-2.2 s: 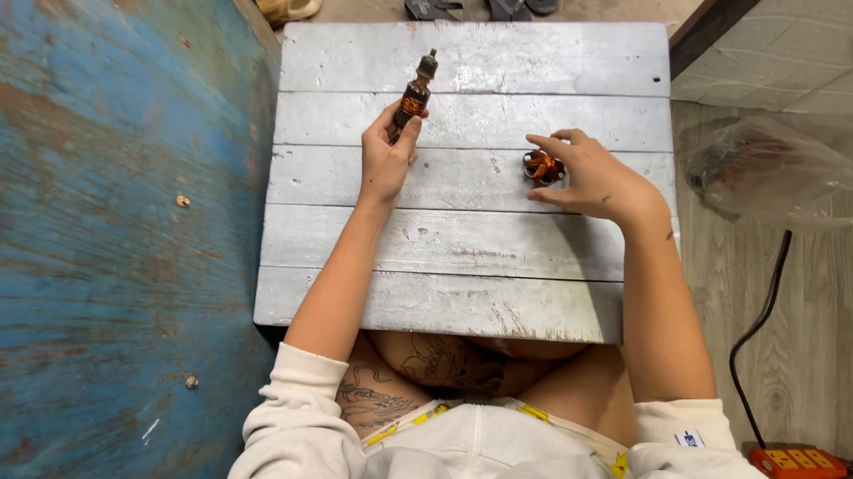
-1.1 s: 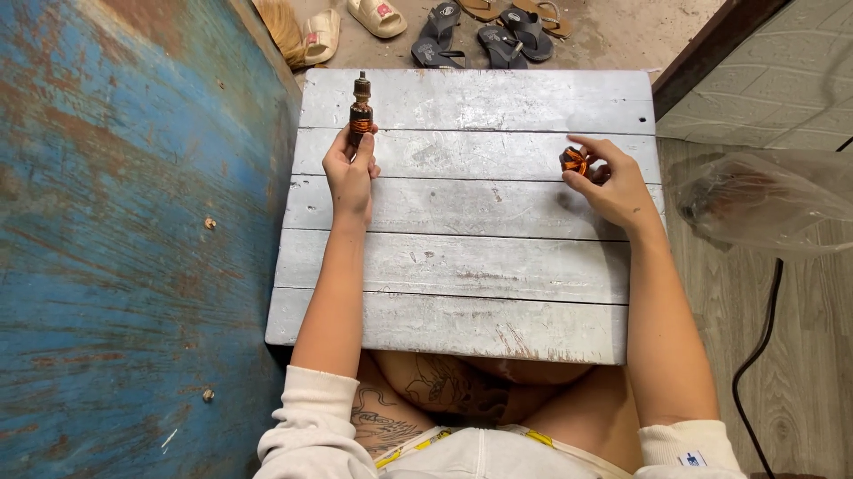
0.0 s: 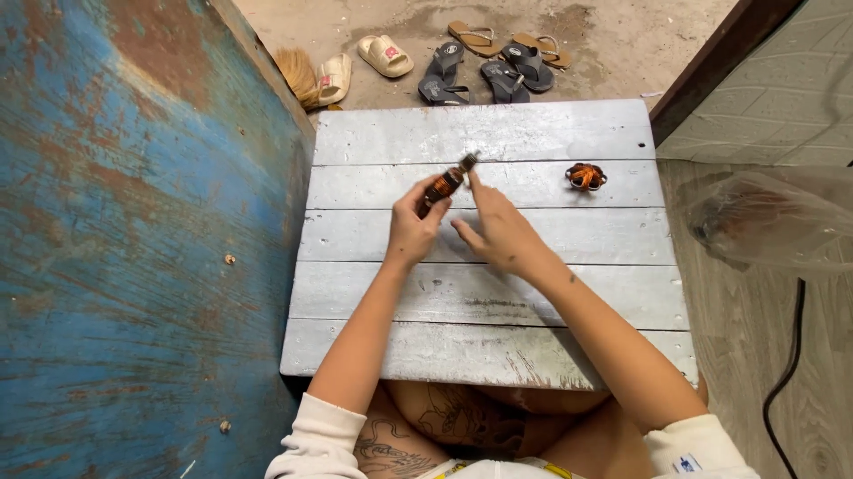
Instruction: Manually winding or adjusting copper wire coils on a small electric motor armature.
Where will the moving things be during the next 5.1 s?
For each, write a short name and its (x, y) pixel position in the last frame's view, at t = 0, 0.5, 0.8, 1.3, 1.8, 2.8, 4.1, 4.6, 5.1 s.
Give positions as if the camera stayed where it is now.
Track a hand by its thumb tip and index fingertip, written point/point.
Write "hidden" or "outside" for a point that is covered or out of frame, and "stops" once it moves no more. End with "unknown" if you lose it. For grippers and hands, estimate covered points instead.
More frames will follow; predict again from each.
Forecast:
copper-wound motor armature with shaft: (443, 188) (461, 198) (463, 203) (494, 239) (505, 237) (484, 230) (488, 239) (464, 201) (473, 217)
left hand: (430, 194)/(423, 177) (461, 210)/(454, 192) (457, 216)/(453, 194) (472, 245)/(488, 220) (495, 240)/(501, 212) (470, 242)/(480, 209) (467, 241)/(490, 198) (460, 212)/(461, 183) (465, 225)/(470, 198)
right hand: (503, 225)/(505, 190) (491, 254)/(470, 243) (502, 251)/(471, 238) (528, 221)/(504, 214) (516, 204)/(508, 213) (510, 217)/(491, 218) (504, 219)/(500, 224) (477, 227)/(477, 250) (493, 229)/(487, 232)

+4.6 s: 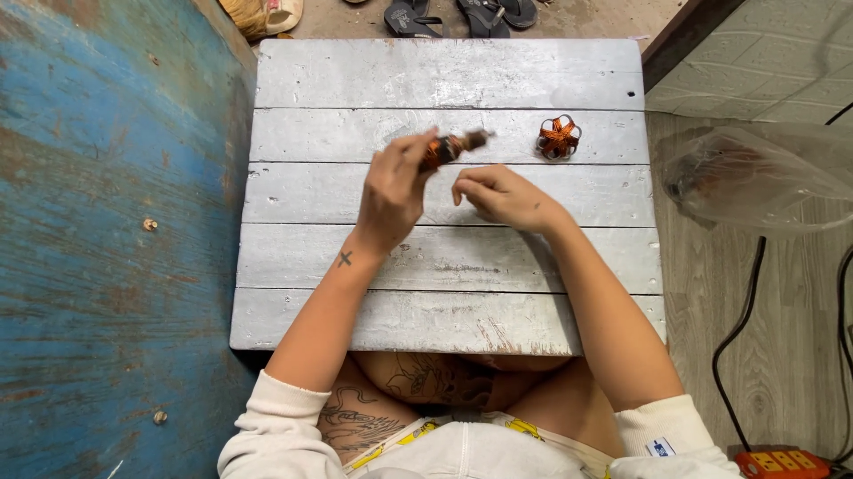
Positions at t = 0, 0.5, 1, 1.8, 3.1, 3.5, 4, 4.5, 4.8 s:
copper-wound motor armature with shaft: (443, 150) (454, 169) (475, 196) (454, 171) (447, 171) (482, 205) (446, 160) (453, 188) (480, 201)
left hand: (438, 164)/(440, 128) (444, 179)/(450, 147) (466, 204)/(471, 178) (447, 171)/(451, 151) (438, 176)/(445, 149) (472, 207)/(478, 183) (451, 175)/(443, 144) (436, 189)/(448, 169) (465, 201)/(473, 184)
right hand: (458, 182)/(457, 209) (476, 185)/(469, 188) (485, 172)/(474, 178) (480, 173)/(466, 174) (470, 187)/(464, 191) (488, 173)/(478, 174) (471, 176)/(456, 148) (471, 184)/(473, 182) (499, 164)/(486, 163)

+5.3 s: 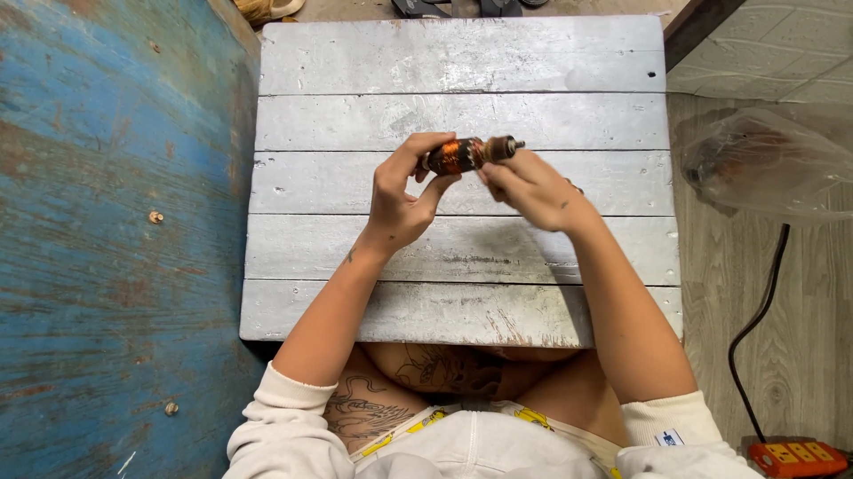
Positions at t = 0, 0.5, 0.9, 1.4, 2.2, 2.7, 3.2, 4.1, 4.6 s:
copper-wound motor armature with shaft: (460, 154) (462, 152) (470, 169) (488, 191) (466, 155) (494, 191) (459, 141) (354, 86) (264, 80)
round copper wire coil bundle: (551, 211) (551, 211) (551, 211) (551, 211) (551, 211) (551, 211) (551, 211) (551, 211) (568, 160)
left hand: (463, 171)/(457, 137) (450, 158)/(454, 133) (451, 162)/(466, 151) (481, 192)/(488, 171) (453, 166)/(460, 139) (481, 195)/(494, 165) (466, 159)/(465, 121) (368, 112)/(368, 85) (285, 98)/(276, 75)
right hand: (483, 167)/(490, 197) (487, 186)/(490, 206) (492, 179)/(493, 195) (499, 166)/(491, 180) (489, 189)/(484, 204) (504, 161)/(495, 173) (494, 158)/(486, 180) (524, 155)/(515, 109) (565, 172)/(552, 143)

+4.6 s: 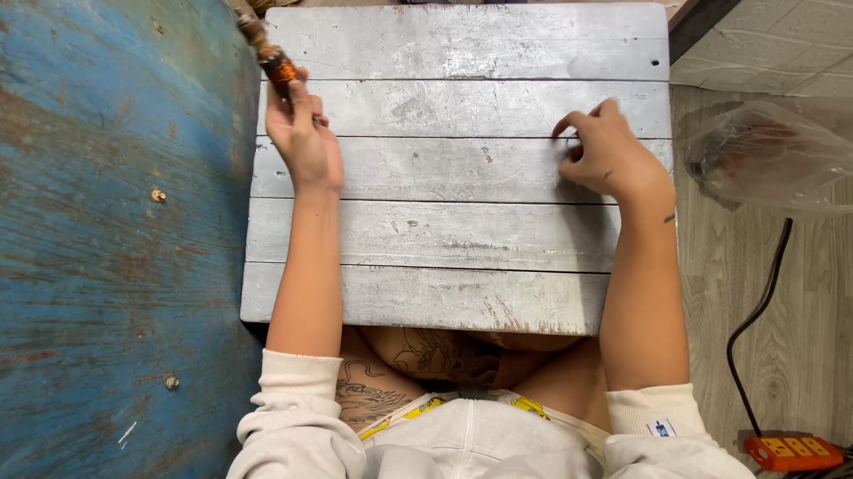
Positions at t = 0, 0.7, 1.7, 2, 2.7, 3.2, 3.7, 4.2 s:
copper-wound motor armature with shaft: (277, 67) (407, 100) (477, 153) (497, 181) (480, 146) (459, 141) (511, 191) (518, 192)
round copper wire coil bundle: (576, 153) (637, 110) stops
left hand: (298, 85)/(290, 62) (414, 117)/(407, 77) (459, 152)/(478, 129) (483, 171)/(502, 159) (483, 167)/(479, 122) (454, 158)/(458, 122) (501, 204)/(511, 168) (510, 204)/(516, 168)
right hand: (572, 167)/(560, 138) (499, 146)/(530, 55) (499, 168)/(503, 174) (537, 167)/(533, 164) (503, 173)/(507, 191) (495, 173)/(494, 183) (549, 143)/(535, 140) (552, 134)/(542, 139)

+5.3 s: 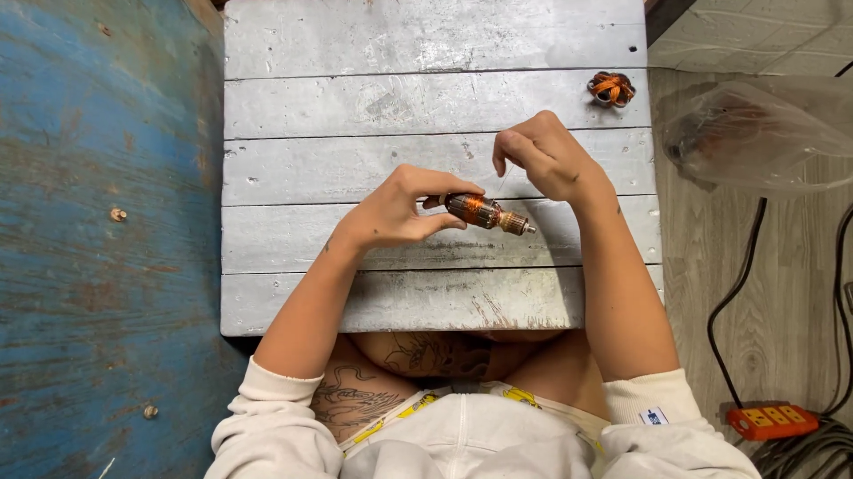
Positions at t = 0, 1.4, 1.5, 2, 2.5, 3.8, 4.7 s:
copper-wound motor armature with shaft: (477, 210) (392, 102) (386, 95) (460, 158) (480, 176) (384, 114) (481, 180)
left hand: (463, 224)/(482, 191) (408, 122)/(392, 80) (402, 117)/(384, 74) (446, 171)/(462, 137) (479, 190)/(484, 134) (374, 133)/(367, 89) (473, 179)/(478, 151)
right hand: (500, 134)/(511, 177) (462, 151)/(456, 145) (462, 149)/(462, 152) (482, 131)/(480, 135) (502, 151)/(493, 157) (438, 161)/(444, 171) (500, 117)/(485, 130)

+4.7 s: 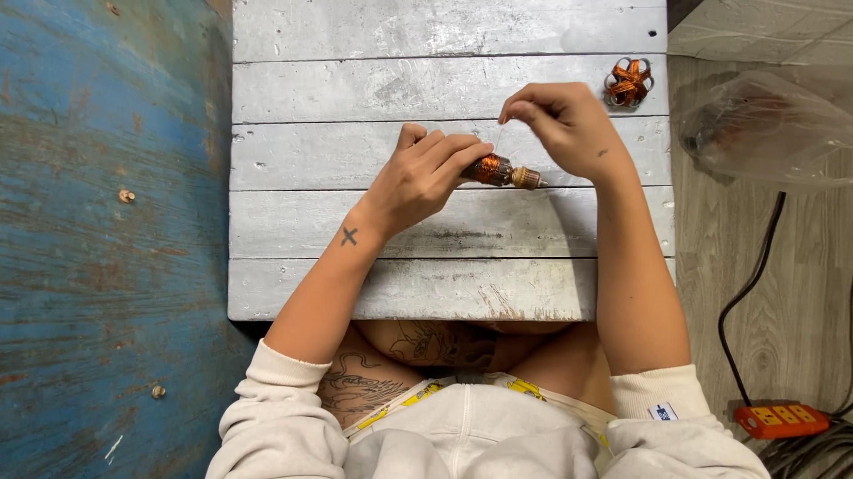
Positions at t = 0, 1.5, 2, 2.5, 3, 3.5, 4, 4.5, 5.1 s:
copper-wound motor armature with shaft: (492, 169) (446, 121) (438, 114) (482, 167) (443, 114) (450, 121) (465, 141) (472, 174) (427, 118)
left hand: (484, 167)/(490, 139) (459, 144)/(445, 107) (436, 130)/(428, 99) (475, 167)/(480, 147) (442, 127)/(433, 93) (437, 125)/(441, 102) (449, 145)/(460, 122) (472, 187)/(489, 145) (442, 142)/(441, 91)
right hand: (514, 104)/(498, 117) (459, 146)/(477, 170) (470, 140)/(462, 149) (507, 119)/(487, 122) (466, 142)/(462, 151) (488, 136)/(480, 137) (484, 132)/(483, 141) (500, 136)/(498, 153) (482, 135)/(507, 165)

